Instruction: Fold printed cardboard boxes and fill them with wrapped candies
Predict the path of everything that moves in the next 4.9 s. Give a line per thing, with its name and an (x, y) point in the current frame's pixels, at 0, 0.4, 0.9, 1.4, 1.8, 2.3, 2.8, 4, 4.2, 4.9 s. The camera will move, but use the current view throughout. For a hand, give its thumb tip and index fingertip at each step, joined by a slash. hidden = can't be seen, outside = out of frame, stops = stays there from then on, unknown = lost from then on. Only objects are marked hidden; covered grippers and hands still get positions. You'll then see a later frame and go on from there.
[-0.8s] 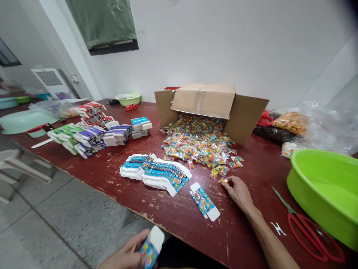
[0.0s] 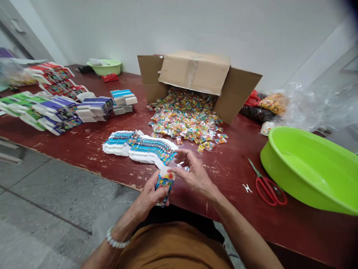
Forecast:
blue printed candy box: (164, 187) (161, 188) (161, 193) (158, 195) (137, 201) hidden hidden hidden hidden hidden
blue printed candy box: (184, 167) (184, 167) (184, 167) (184, 167) (190, 171) (159, 185) (160, 200) (169, 183) (169, 181) (170, 191)
left hand: (171, 188)/(172, 173) (162, 170)/(170, 173) (157, 166)/(172, 167) (161, 173)/(167, 169) (134, 194)/(134, 187) (168, 184)/(174, 175) (167, 194)/(176, 199) (172, 181)/(158, 168) (171, 180)/(161, 168) (171, 178)/(163, 171)
right hand: (171, 170)/(171, 159) (168, 171)/(167, 167) (164, 178)/(163, 179) (157, 188)/(156, 183) (188, 177)/(195, 168) (167, 183)/(168, 183) (170, 190)/(162, 186) (173, 174)/(174, 166) (173, 175)/(172, 167) (173, 175)/(175, 175)

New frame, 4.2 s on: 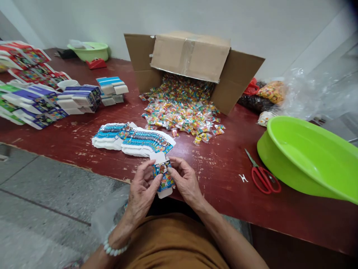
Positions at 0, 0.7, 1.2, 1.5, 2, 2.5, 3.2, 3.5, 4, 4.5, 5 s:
blue printed candy box: (163, 176) (163, 187) (163, 184) (161, 186) (158, 210) (145, 201) (160, 193) (159, 196) (159, 194) (158, 196) (128, 201)
left hand: (166, 175)/(155, 163) (166, 172)/(157, 166) (161, 166)/(171, 177) (162, 167)/(169, 164) (158, 200)/(156, 196) (151, 198)/(152, 189) (162, 176)/(164, 164) (162, 174)/(166, 166) (155, 168)/(169, 164) (164, 175)/(168, 166) (122, 194)/(125, 187)
right hand: (167, 169)/(167, 161) (167, 170)/(170, 169) (165, 170)/(166, 169) (165, 174)/(165, 177) (202, 139)/(205, 132) (204, 144)/(202, 143) (167, 176)/(165, 168) (163, 182)/(162, 184) (160, 178)/(163, 182) (159, 191)/(161, 188) (166, 147)/(174, 142)

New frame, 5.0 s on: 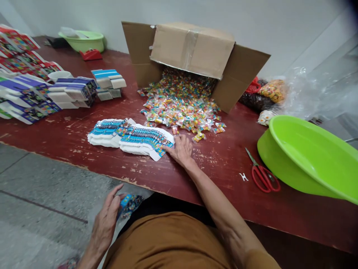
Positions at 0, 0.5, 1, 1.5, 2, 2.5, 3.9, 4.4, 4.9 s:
blue printed candy box: (164, 146) (158, 173) (149, 190) (152, 177) (161, 176) (157, 190) (158, 193) (133, 228) (157, 195)
wrapped candy: (199, 137) (199, 137) (199, 137) (199, 137) (199, 137) (199, 137) (199, 137) (197, 138) (169, 165)
left hand: (121, 193)/(123, 186) (140, 175)/(148, 168) (163, 187)/(164, 187) (166, 179)/(162, 174) (161, 177)/(153, 162) (157, 172)/(149, 162) (161, 175)/(162, 168) (137, 231)/(139, 219) (165, 195)/(164, 180)
right hand: (166, 145)/(174, 140) (166, 150)/(168, 149) (158, 172)/(157, 155) (159, 166)/(160, 170) (163, 167)/(164, 159) (159, 170)/(161, 167) (163, 174)/(162, 177) (200, 134)/(199, 132) (172, 159)/(172, 161)

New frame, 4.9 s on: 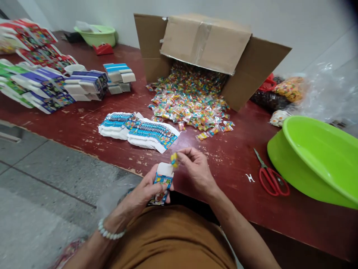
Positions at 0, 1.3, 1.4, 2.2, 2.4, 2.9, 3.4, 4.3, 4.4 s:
blue printed candy box: hidden hidden hidden (168, 140) (168, 140) (164, 186) (159, 175) (161, 181) (160, 179)
left hand: (169, 187)/(168, 174) (152, 160)/(168, 160) (155, 161)/(167, 160) (129, 176)/(126, 166) (138, 166)/(133, 155) (172, 193)/(184, 185) (175, 175)/(172, 173) (163, 164)/(157, 158) (162, 164)/(162, 160)
right hand: (178, 154)/(177, 156) (160, 174)/(162, 176) (159, 179)/(159, 180) (168, 137)/(177, 131) (178, 133)/(181, 135) (169, 160)/(171, 159) (165, 165)/(165, 166) (165, 164)/(167, 158) (165, 162)/(167, 163)

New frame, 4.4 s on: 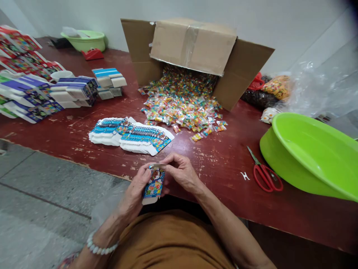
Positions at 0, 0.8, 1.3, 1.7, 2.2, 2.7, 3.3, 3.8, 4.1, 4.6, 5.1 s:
blue printed candy box: (154, 185) (158, 187) (137, 214) (134, 226) (142, 186) (153, 198) (149, 196) (150, 193) (149, 195) (130, 202) hidden
wrapped candy: (196, 137) (196, 137) (196, 138) (168, 172) (157, 174) hidden hidden hidden hidden hidden hidden
left hand: (155, 169)/(157, 164) (161, 168)/(163, 163) (140, 221)/(141, 212) (125, 240)/(135, 214) (145, 192)/(144, 183) (161, 198)/(162, 181) (149, 172)/(159, 176) (147, 171)/(164, 175) (151, 172)/(162, 178) (127, 188)/(132, 184) (115, 167)/(117, 158)
right hand: (159, 167)/(161, 167) (164, 171)/(162, 172) (195, 138)/(198, 137) (173, 164)/(176, 164) (162, 168)/(164, 171) (157, 179)/(158, 185) (157, 184)/(156, 188) (156, 181)/(156, 180) (156, 184)/(154, 185) (168, 141)/(172, 134) (169, 141)/(174, 141)

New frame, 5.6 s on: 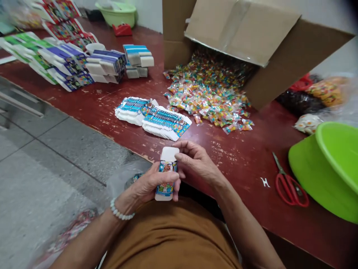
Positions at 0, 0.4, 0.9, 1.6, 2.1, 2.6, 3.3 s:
blue printed candy box: (167, 176) (169, 173) (178, 180) (195, 195) (203, 168) (200, 163) (200, 160)
left hand: (179, 176)/(181, 178) (187, 174)/(181, 168) (187, 182)/(170, 152) (209, 176)/(181, 137) (220, 143)/(210, 158) unknown
right hand: (175, 155)/(174, 148) (176, 159)/(176, 162) (185, 169)/(189, 155) (212, 177)/(202, 158) (208, 151)/(203, 147) (205, 151)/(203, 154) (204, 144)/(201, 147)

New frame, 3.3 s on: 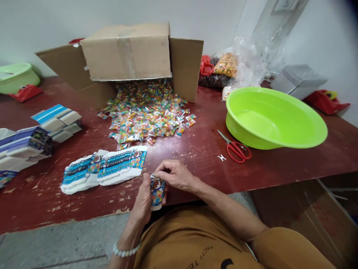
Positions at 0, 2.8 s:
right hand: (154, 176)/(155, 178) (176, 146)/(175, 147)

